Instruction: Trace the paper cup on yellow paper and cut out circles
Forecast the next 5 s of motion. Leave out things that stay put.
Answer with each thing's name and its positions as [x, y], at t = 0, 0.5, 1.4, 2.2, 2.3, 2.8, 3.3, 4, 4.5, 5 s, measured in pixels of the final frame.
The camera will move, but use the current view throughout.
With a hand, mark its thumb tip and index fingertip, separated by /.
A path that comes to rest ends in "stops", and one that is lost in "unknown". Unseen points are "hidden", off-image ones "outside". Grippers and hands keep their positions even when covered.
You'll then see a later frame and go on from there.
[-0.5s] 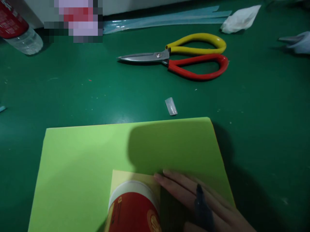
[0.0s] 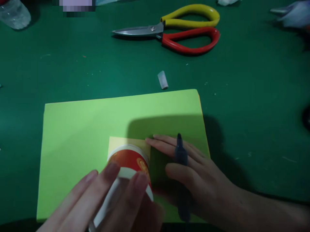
red and white paper cup: hidden hidden hidden [44, 41] [49, 41] [4, 33] stops
gray-blue pen: [182, 177] [183, 187] [238, 192] [172, 68] [165, 78] hidden hidden hidden [148, 64] [148, 64]
translucent pen cap: [163, 80] [163, 80] [163, 80] [153, 84] [151, 85] [130, 160] hidden hidden [135, 24] [135, 24]
right hand: [158, 180]/[162, 179] [156, 192]/[160, 182] [171, 166]/[200, 166] [151, 53]/[149, 37] [150, 71]/[149, 56] unknown

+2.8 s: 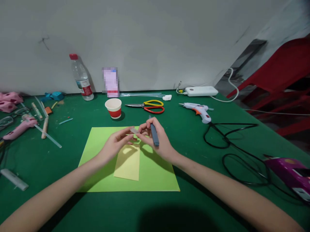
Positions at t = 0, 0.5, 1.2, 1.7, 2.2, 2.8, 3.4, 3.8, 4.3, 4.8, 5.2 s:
gray-blue pen: [154, 134] [171, 140] [154, 133] [139, 114] stops
translucent pen cap: [134, 131] [136, 140] [134, 132] [136, 108] stops
folded yellow paper: [128, 162] [128, 162] [128, 162] [128, 162] [128, 162] [128, 156] [130, 142] [126, 142] [132, 125] [128, 119] [150, 137]
scissors with red and yellow handles: [145, 106] [145, 106] [145, 106] [145, 106] [145, 106] [145, 106] [143, 105] [146, 106] [172, 109] [167, 128] [188, 117]
left hand: [133, 134]/[136, 128] [140, 142]/[143, 138] [137, 139]/[138, 135] unknown
right hand: [136, 133]/[147, 129] [156, 134]/[154, 138] [145, 132]/[142, 134] [158, 143]/[141, 158] [206, 213]/[204, 224] [136, 143]/[136, 144] [148, 106]/[147, 102] [149, 107]/[149, 103] [160, 108]/[153, 110] [156, 138]/[147, 124] [165, 126]/[165, 111]

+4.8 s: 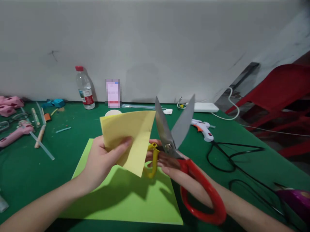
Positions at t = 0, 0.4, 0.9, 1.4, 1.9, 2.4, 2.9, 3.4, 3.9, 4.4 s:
folded yellow paper: [129, 139] [154, 160] [151, 147] [138, 134] [135, 140] [136, 148] [138, 151] [136, 150] [138, 151] [138, 153]
scissors with red and yellow handles: [172, 152] [198, 143] [214, 141] [167, 159] [166, 163] [167, 166] [167, 167] [168, 170] stops
left hand: [132, 141]/[132, 144] [154, 163]/[151, 152] [151, 152]/[151, 161] [140, 145]/[139, 145] [142, 154]/[139, 178] [147, 162]/[143, 186] [150, 162]/[148, 189] [147, 161]/[144, 193] [151, 165]/[151, 186] [152, 167]/[146, 194]
right hand: [160, 162]/[150, 144] [169, 150]/[169, 133] [174, 146]/[172, 134] [155, 167]/[149, 170] [154, 171]/[152, 174] [154, 172]/[147, 168] [149, 176]/[142, 165] [152, 184]/[138, 173] unknown

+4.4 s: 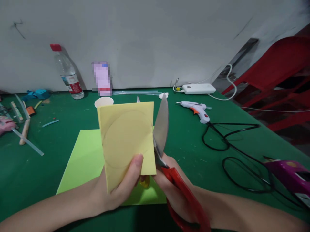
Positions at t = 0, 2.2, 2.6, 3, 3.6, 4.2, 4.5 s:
folded yellow paper: [127, 142] [131, 141] [129, 133] [124, 123] [131, 130] [130, 126] [128, 121]
scissors with red and yellow handles: [161, 160] hidden [162, 158] [163, 156] [164, 153] [163, 149] [163, 148]
left hand: [143, 157]/[138, 185] [143, 159]/[142, 183] [140, 155]/[150, 166] [127, 149]/[137, 158] [133, 153]/[123, 176] [130, 151]/[118, 174] [125, 147]/[125, 162]

